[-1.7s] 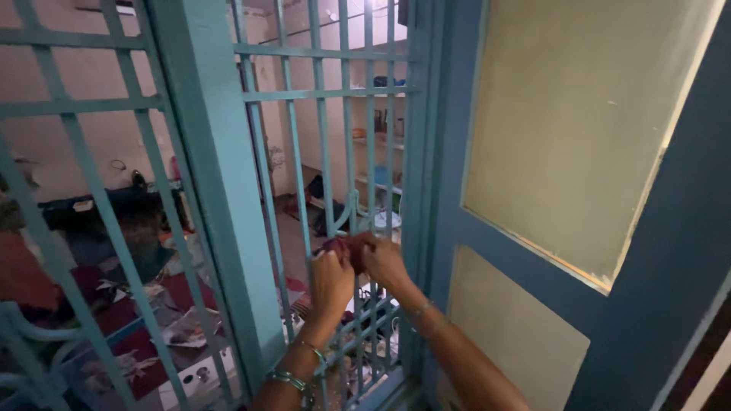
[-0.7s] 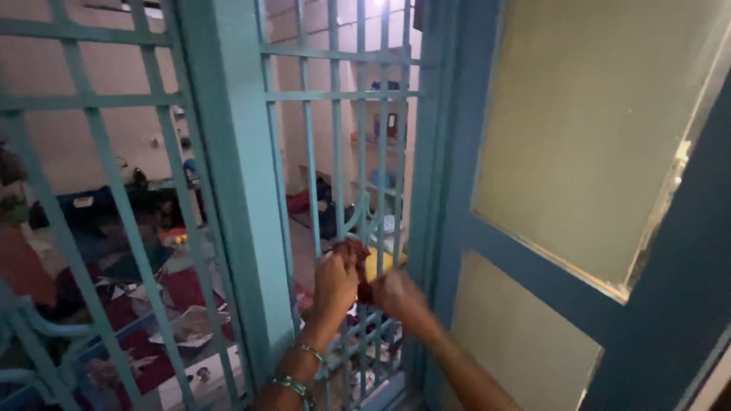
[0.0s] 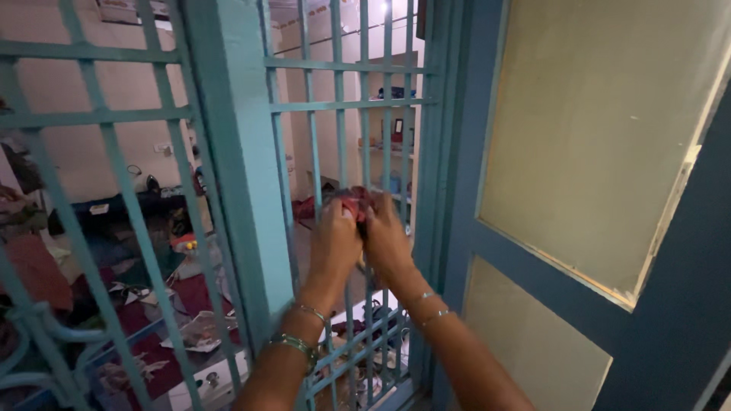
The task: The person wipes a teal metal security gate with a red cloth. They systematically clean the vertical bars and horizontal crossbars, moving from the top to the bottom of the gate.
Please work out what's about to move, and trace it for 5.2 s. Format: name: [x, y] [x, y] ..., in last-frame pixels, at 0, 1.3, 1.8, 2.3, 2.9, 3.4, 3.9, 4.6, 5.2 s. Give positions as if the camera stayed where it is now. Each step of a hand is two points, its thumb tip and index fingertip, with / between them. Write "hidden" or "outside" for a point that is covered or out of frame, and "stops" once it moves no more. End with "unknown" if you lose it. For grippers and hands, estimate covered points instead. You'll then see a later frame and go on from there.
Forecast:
red cloth: [354, 205] [341, 148] [343, 223] [339, 270] [353, 306] [366, 269] [303, 158] [287, 305] [177, 95]
left hand: [356, 214]/[351, 206] [341, 169]/[339, 163] [345, 248]/[345, 246] [355, 307]/[350, 308] [356, 327]/[356, 323] [371, 268]/[369, 267] [323, 199]/[316, 181] [282, 331]/[284, 310] [152, 137]/[124, 76]
right hand: [364, 224]/[360, 204] [342, 141]/[352, 136] [339, 227]/[351, 218] [339, 276]/[338, 265] [363, 307]/[363, 300] [375, 280]/[377, 264] [320, 201]/[318, 175] [290, 332]/[293, 313] [222, 116]/[197, 73]

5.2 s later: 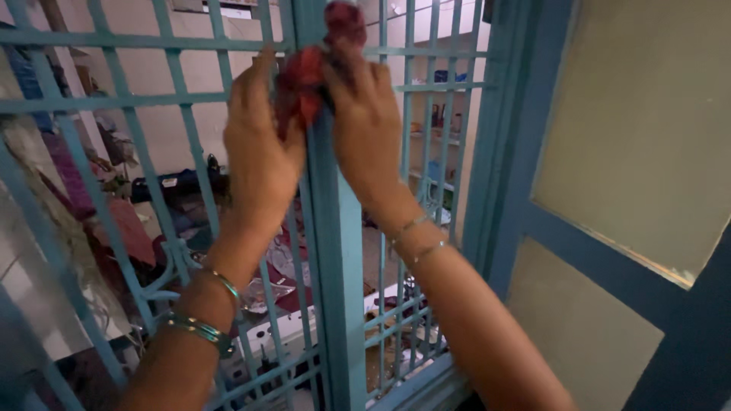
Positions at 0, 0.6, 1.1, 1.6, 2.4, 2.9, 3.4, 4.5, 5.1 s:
red cloth: [312, 75] [322, 282] [317, 304] [243, 121] [291, 330] [297, 334] [321, 298] [355, 325] [354, 259]
left hand: [292, 107]/[283, 61] [317, 326]/[316, 302] [309, 343]/[307, 314] [228, 181]/[221, 141] [293, 364]/[288, 351] [291, 373]/[286, 347] [305, 328]/[293, 310] [333, 341]/[330, 330] [327, 279]/[322, 265]
right hand: [338, 92]/[326, 59] [326, 329]/[322, 309] [337, 343]/[324, 324] [253, 151]/[254, 94] [293, 353]/[292, 337] [299, 362]/[296, 341] [319, 328]/[315, 299] [360, 350]/[339, 328] [352, 288]/[339, 263]

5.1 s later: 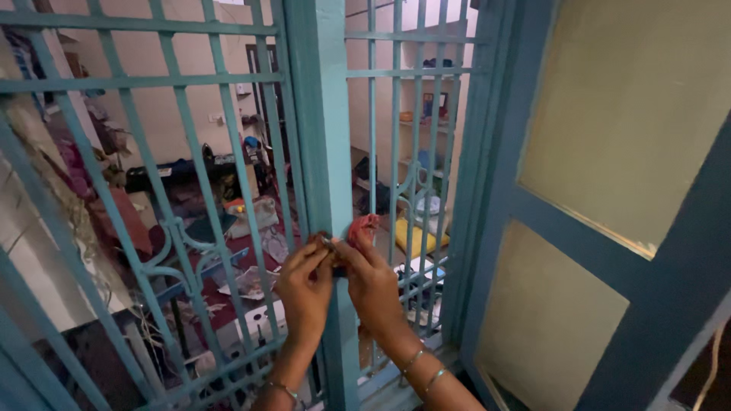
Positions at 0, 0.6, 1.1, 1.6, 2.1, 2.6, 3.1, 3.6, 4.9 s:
red cloth: [352, 236] [376, 216] [305, 154] [240, 55] [217, 68] [252, 149] [267, 121] [307, 93] [422, 253]
left hand: [327, 255]/[322, 242] [342, 235]/[343, 202] [272, 159]/[259, 113] [225, 71]/[196, 23] [207, 98]/[209, 66] [231, 142]/[228, 131] [240, 101]/[229, 96] unknown
right hand: [350, 263]/[338, 240] [369, 245]/[364, 217] [347, 197]/[333, 183] [255, 121]/[242, 62] [245, 107]/[219, 68] [272, 154]/[246, 137] [295, 125]/[299, 90] [331, 143]/[299, 79] [438, 268]/[474, 182]

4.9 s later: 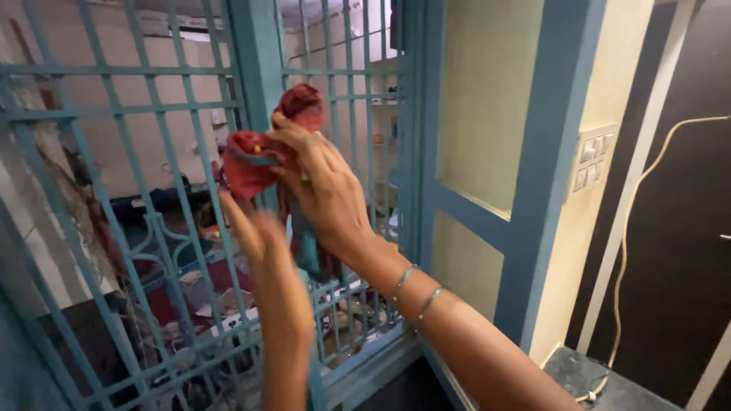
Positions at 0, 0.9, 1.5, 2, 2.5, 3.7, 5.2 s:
red cloth: [263, 154] [254, 125] [262, 117] [272, 199] [201, 97] [170, 88] [220, 98]
left hand: [266, 222]/[225, 197] [253, 122]/[240, 108] [253, 139]/[253, 115] [264, 218]/[268, 199] [182, 104]/[179, 76] [150, 114]/[151, 90] [212, 117]/[216, 95]
right hand: [275, 165]/[275, 126] [282, 110]/[300, 106] [273, 135]/[257, 100] [283, 215]/[268, 196] [238, 109]/[248, 106] [192, 115]/[172, 104] [245, 133]/[242, 116]

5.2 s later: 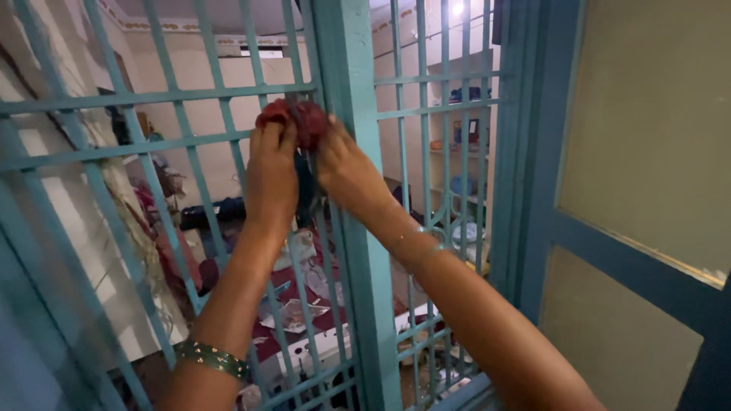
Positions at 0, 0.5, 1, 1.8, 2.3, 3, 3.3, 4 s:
red cloth: [297, 123] [296, 143] [269, 96] [275, 139] [286, 201] [274, 142] [280, 157] [282, 191]
left hand: [288, 149]/[293, 120] [271, 164]/[280, 143] [258, 119]/[261, 103] [263, 165]/[267, 146] [276, 230]/[283, 208] [270, 159]/[271, 158] [273, 183]/[275, 179] [281, 209]/[281, 204]
right hand: [327, 166]/[323, 143] [333, 194]/[319, 159] [286, 131]/[273, 105] [283, 156]/[262, 128] [294, 216]/[283, 193] [266, 145]/[280, 127] [276, 164]/[288, 148] [281, 199]/[289, 177]

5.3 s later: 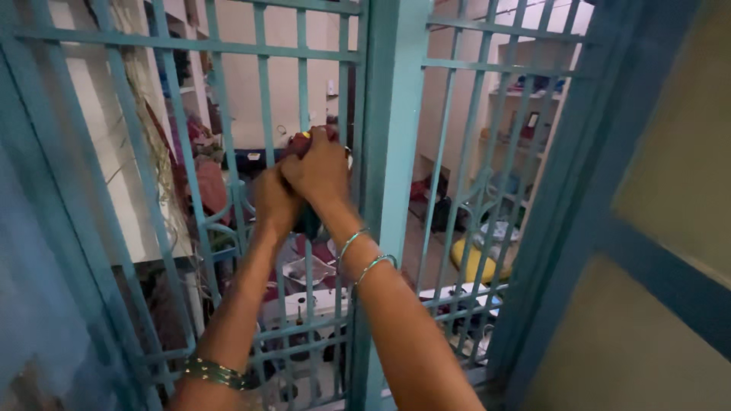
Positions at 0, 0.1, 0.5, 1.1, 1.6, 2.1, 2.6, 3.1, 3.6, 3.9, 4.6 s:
red cloth: [305, 145] [303, 143] [314, 146] [304, 147] [307, 156] [306, 159] [311, 165] [304, 164] [311, 247] [312, 301] [279, 8]
left hand: [309, 171]/[303, 166] [308, 173]/[299, 165] [304, 166]/[302, 175] [304, 173]/[301, 167] [306, 181]/[304, 174] [305, 188]/[301, 177] [304, 183]/[313, 174] [303, 187]/[304, 180] [292, 262]/[304, 256] [299, 308]/[306, 309] [260, 51]/outside
right hand: [295, 155]/[311, 135] [295, 153]/[310, 136] [303, 157]/[316, 143] [300, 160]/[310, 137] [299, 169]/[311, 152] [303, 176]/[309, 157] [308, 180]/[316, 161] [300, 180]/[308, 154] [305, 247]/[311, 243] [308, 294]/[313, 294] [304, 33]/outside

